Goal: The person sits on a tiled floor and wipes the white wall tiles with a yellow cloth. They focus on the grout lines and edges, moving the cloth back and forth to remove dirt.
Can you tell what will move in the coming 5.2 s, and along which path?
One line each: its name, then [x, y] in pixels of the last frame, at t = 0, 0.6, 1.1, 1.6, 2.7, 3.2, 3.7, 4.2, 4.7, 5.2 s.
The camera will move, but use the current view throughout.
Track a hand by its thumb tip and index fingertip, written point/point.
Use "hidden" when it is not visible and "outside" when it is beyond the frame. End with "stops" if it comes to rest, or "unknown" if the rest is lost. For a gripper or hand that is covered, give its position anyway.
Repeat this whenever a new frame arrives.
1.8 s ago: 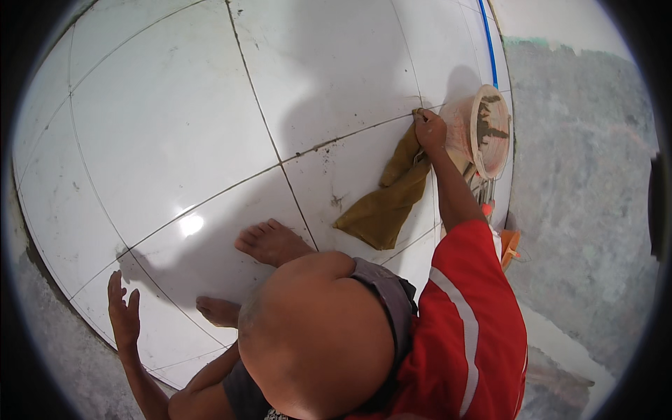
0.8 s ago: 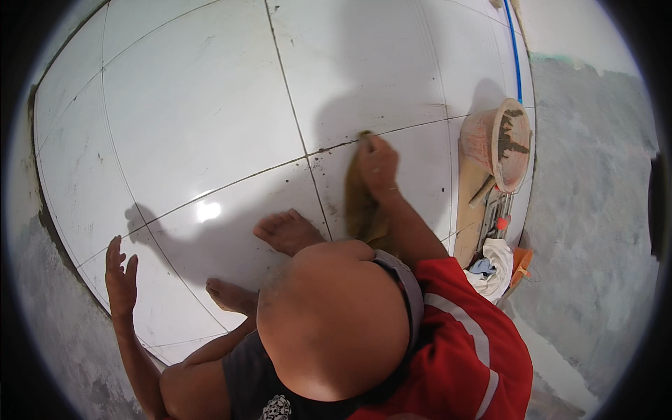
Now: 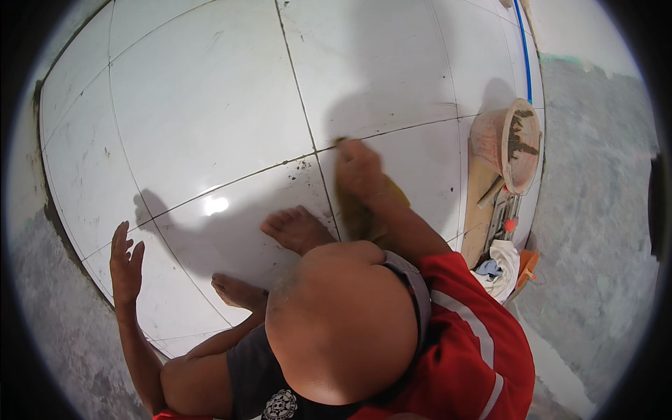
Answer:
yellow cloth: [362, 208] [359, 206] [363, 207] [383, 207] [367, 193] [350, 142] [347, 124] [343, 113] [345, 109] [366, 137]
left hand: [140, 245]/[127, 223] [145, 244]/[133, 222] [144, 250]/[131, 228] [143, 253]/[130, 232] [148, 248]/[136, 224] [153, 275]/[138, 257] [152, 276]/[137, 257] [151, 287]/[136, 270] [147, 278]/[132, 261] [133, 232]/[120, 204]
right hand: [339, 154]/[339, 149] [326, 162]/[326, 157] [344, 147]/[350, 144] [381, 138]/[384, 135] [324, 124]/[315, 119] [302, 56]/[291, 50] [303, 45]/[291, 40] [295, 26]/[292, 25] [291, 18]/[288, 18] [325, 109]/[320, 106]

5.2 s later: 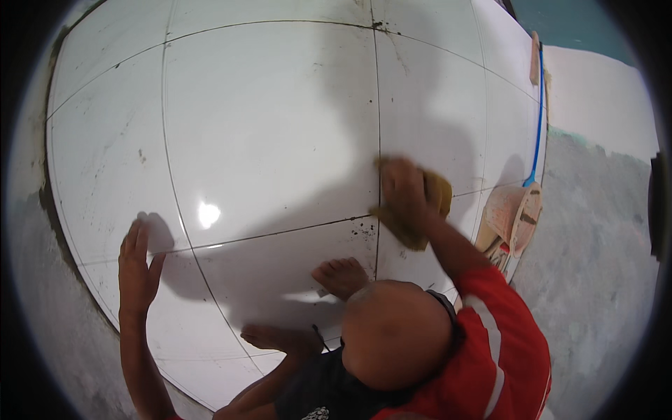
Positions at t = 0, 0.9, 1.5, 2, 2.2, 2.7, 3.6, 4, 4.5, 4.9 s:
yellow cloth: [420, 205] [400, 323] [393, 313] [377, 327] [349, 374] [349, 358] [383, 329] [395, 318] [401, 318] [396, 328]
left hand: [156, 256]/[144, 222] [161, 207]/[152, 140] [163, 210]/[154, 139] [158, 202]/[151, 134] [157, 197]/[149, 129] [154, 191]/[146, 120] [148, 197]/[138, 121] [169, 175]/[152, 126] [219, 167]/[215, 81] [222, 175]/[215, 83]
right hand: [387, 171]/[383, 166] [366, 304]/[368, 301] [364, 271]/[366, 261] [357, 296]/[362, 289] [358, 338]/[361, 335] [379, 322]/[379, 322] [439, 299]/[438, 298] [450, 283]/[450, 282] [449, 278]/[448, 278] [434, 294]/[432, 295]

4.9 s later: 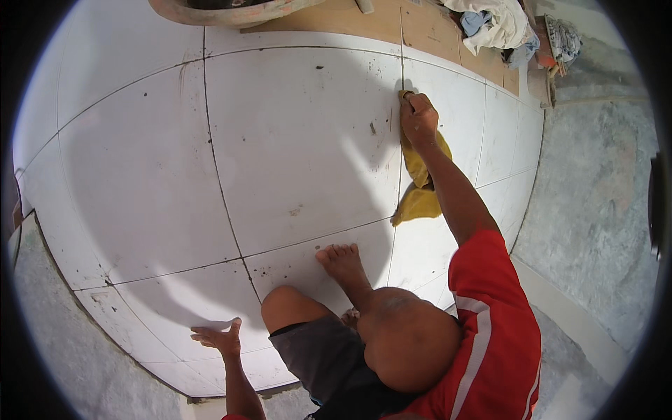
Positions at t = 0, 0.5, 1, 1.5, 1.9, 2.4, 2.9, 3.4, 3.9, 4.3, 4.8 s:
yellow cloth: [421, 173] [421, 163] [418, 154] [419, 162] [423, 163] [422, 157] [419, 166] [419, 160] [417, 160] [414, 154] [413, 154]
right hand: [404, 89]/[406, 89] [415, 64]/[415, 64] [401, 63]/[399, 60] [405, 72]/[404, 66] [407, 72]/[406, 71] [409, 67]/[405, 61] [409, 77]/[405, 67] [413, 62]/[413, 61] [410, 62]/[410, 59] [411, 54]/[411, 49] [403, 53]/[404, 51]

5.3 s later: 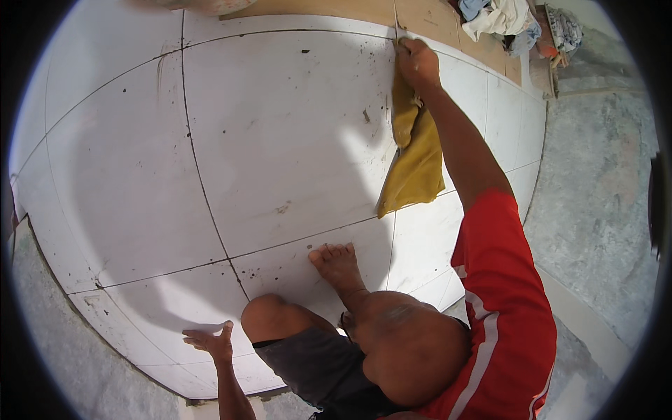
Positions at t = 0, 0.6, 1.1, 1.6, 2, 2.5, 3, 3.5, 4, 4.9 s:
yellow cloth: [413, 149] [415, 147] [413, 146] [414, 157] [414, 157] [414, 157] [414, 150] [411, 152] [434, 215] [411, 253]
right hand: [402, 48]/[401, 43] [405, 41]/[412, 40] [405, 40]/[411, 39] [400, 65]/[399, 59] [397, 58]/[399, 54] [401, 52]/[408, 52] [400, 42]/[408, 41] [399, 49]/[396, 44] [397, 179]/[394, 176] [396, 176]/[392, 173]

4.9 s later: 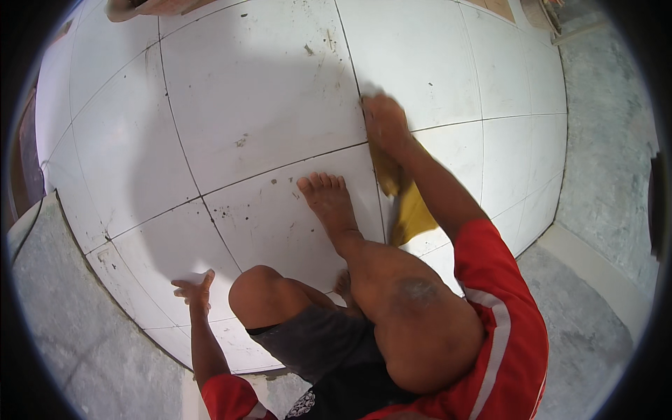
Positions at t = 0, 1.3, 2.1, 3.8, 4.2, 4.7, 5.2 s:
yellow cloth: [405, 195] [400, 188] [404, 184] [424, 215] [409, 218] [402, 209] [399, 201]
right hand: [371, 110]/[368, 108] [372, 101]/[367, 97] [371, 99]/[369, 96] [383, 171]/[380, 168] [382, 153]/[379, 153] [376, 139]/[375, 140] [351, 158]/[344, 152]

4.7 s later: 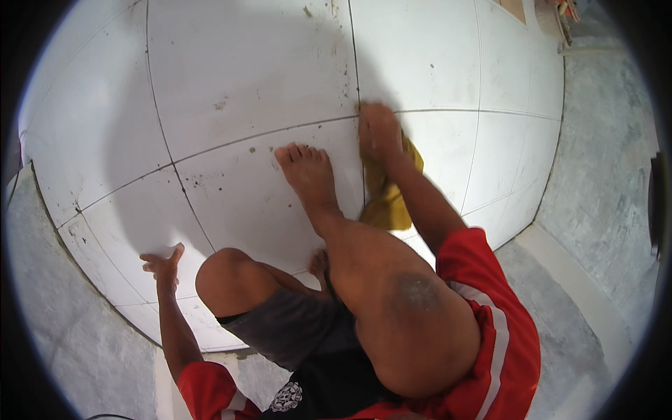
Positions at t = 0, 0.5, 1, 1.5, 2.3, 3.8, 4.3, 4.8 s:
yellow cloth: [386, 191] [384, 182] [382, 148] [438, 168] [457, 146] [387, 38] outside outside
left hand: [181, 244]/[140, 256] [180, 244]/[140, 255] [180, 243]/[141, 254] [174, 245]/[137, 255] [139, 159]/[113, 160] [146, 123]/[115, 113] [154, 117]/[120, 108] [153, 121]/[120, 112]
right hand: [366, 114]/[364, 115] [337, 131]/[331, 124] [296, 145]/[291, 139] [394, 126]/[394, 123] [405, 97]/[402, 91] outside outside outside

